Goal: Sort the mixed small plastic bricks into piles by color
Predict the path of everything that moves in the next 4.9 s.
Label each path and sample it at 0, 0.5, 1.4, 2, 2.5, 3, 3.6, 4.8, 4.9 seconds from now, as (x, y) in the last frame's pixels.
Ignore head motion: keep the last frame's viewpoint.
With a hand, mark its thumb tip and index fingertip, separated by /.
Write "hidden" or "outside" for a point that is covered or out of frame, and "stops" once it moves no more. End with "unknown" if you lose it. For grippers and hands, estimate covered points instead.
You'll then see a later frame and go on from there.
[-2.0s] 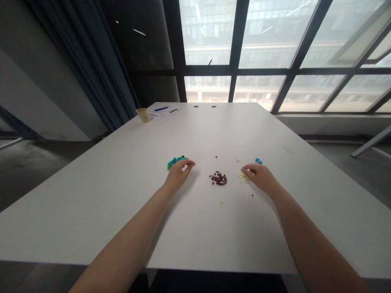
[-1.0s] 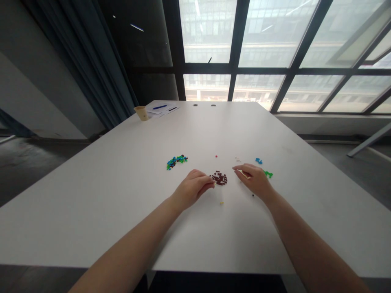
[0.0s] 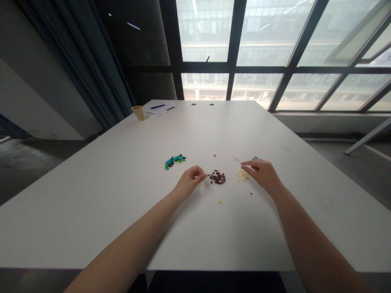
small cream brick: (241, 165) (242, 180) hidden hidden hidden hidden hidden hidden hidden
left hand: (208, 174)/(203, 177) (205, 174)/(189, 178) (175, 162)/(180, 158) (179, 164)/(179, 162) (180, 165)/(180, 164) (181, 165)/(180, 164) (184, 165)/(184, 163) (231, 257)/(232, 257) (227, 245)/(229, 251)
right hand: (242, 167)/(240, 166) (244, 179)/(243, 180) (246, 182)/(243, 182) (247, 186)/(243, 186) (249, 186)/(244, 185) (251, 186)/(247, 185) (251, 187)/(247, 186) (229, 179)/(225, 180) (229, 179)/(225, 181)

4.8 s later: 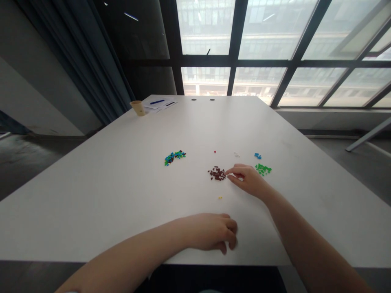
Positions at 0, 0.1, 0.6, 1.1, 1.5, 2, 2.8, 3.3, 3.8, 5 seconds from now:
small green brick: hidden hidden (216, 186) (212, 177) (214, 177) (218, 176) (269, 168) hidden hidden hidden
left hand: (231, 256)/(232, 255) (227, 243)/(229, 249) (216, 187)/(218, 186) (212, 179)/(206, 174) (212, 180)/(206, 171) (215, 179)/(209, 169) (205, 170)/(201, 161) (168, 151)/(169, 149) (181, 160)/(183, 157) (208, 173)/(210, 171)
right hand: (230, 176)/(225, 177) (230, 176)/(226, 178) (231, 175)/(227, 178) (228, 177)/(226, 180) (226, 177)/(220, 177) (220, 178)/(218, 176) (270, 168)/(272, 168) (273, 168)/(269, 168) (262, 162)/(261, 163) (254, 161)/(252, 163)

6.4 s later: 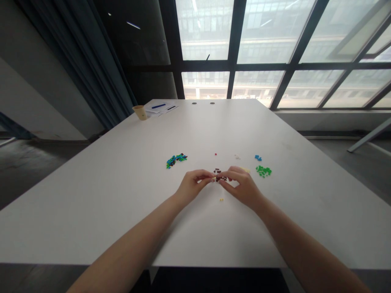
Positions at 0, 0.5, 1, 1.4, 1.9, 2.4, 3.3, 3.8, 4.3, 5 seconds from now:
small cream brick: (216, 177) (220, 177) (249, 178) hidden hidden hidden hidden hidden hidden hidden
small green brick: hidden hidden hidden hidden hidden hidden (207, 171) (213, 176) (215, 178) (271, 179)
left hand: (215, 180)/(215, 179) (216, 182)/(215, 179) (211, 177)/(211, 178) (170, 154)/(173, 153) (181, 164)/(184, 161) (184, 164)/(187, 163) (207, 171)/(206, 171) (214, 176)/(212, 178) (217, 178)/(215, 179) (211, 175)/(208, 172)
right hand: (221, 180)/(217, 178) (224, 176)/(222, 178) (251, 178)/(251, 178) (258, 163)/(259, 169) (255, 164)/(255, 169) (253, 164)/(254, 169) (239, 167)/(239, 170) (218, 180)/(216, 178) (218, 180)/(214, 178) (273, 180)/(275, 179)

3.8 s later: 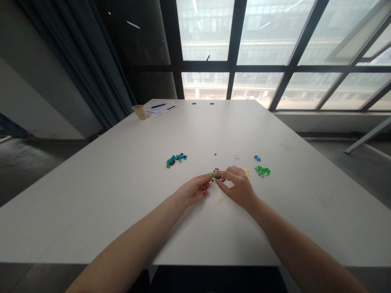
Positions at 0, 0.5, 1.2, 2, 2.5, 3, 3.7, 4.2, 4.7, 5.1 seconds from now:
small green brick: (213, 175) (215, 178) (270, 179) hidden hidden hidden hidden hidden hidden hidden
small green brick: hidden hidden hidden hidden hidden hidden hidden (199, 164) (205, 174) (214, 178)
left hand: (214, 176)/(212, 177) (216, 177)/(215, 179) (210, 174)/(208, 172) (173, 159)/(176, 157) (181, 162)/(183, 161) (183, 164)/(186, 163) (186, 167)/(189, 166) (198, 164)/(201, 165) (205, 172)/(209, 175) (216, 178)/(215, 184)
right hand: (218, 180)/(216, 177) (218, 180)/(214, 177) (271, 180)/(274, 179) (271, 158)/(280, 169) (268, 159)/(277, 169) (267, 159)/(276, 169) (265, 160)/(275, 169) (264, 160)/(273, 169) (249, 160)/(253, 168) (217, 182)/(213, 181)

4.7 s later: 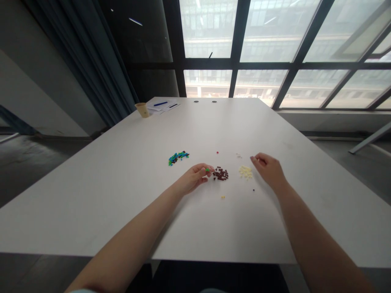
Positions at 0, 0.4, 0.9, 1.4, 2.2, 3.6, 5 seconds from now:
small green brick: (208, 171) (216, 176) (247, 164) (260, 171) (260, 171) hidden hidden
left hand: (207, 169)/(211, 172) (218, 175)/(218, 181) (213, 169)/(217, 176) (212, 169)/(215, 176) (205, 163)/(207, 169) (187, 161)/(188, 161) (216, 182)/(216, 178)
right hand: (252, 158)/(256, 166) (219, 179)/(215, 179) (247, 165)/(247, 166) (261, 172)/(260, 171) (264, 173)/(260, 172) (267, 168)/(261, 169) (262, 165)/(259, 166)

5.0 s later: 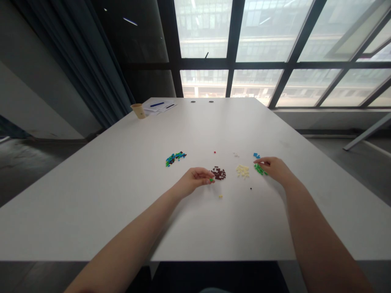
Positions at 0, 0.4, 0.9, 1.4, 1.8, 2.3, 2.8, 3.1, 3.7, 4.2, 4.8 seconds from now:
small green brick: (211, 180) (212, 181) (212, 181) (265, 158) (269, 171) hidden hidden hidden hidden hidden hidden
small blue brick: hidden hidden hidden hidden hidden hidden hidden (181, 160) (206, 169) (212, 176) (218, 175)
left hand: (213, 182)/(212, 178) (214, 183)/(213, 180) (214, 182)/(215, 182) (211, 175)/(214, 173) (211, 174)/(213, 175) (171, 152)/(174, 150) (178, 162)/(180, 162) (181, 161)/(183, 162) (205, 169)/(205, 165) (212, 176)/(209, 172) (217, 180)/(214, 177)
right hand: (258, 164)/(255, 165) (239, 163)/(234, 158) (216, 183)/(211, 181) (264, 159)/(265, 157) (269, 172)/(269, 170) (269, 158)/(274, 165) (265, 157)/(273, 165) (265, 156)/(272, 165) (254, 158)/(262, 166) (226, 174)/(223, 173) (223, 174)/(221, 176)

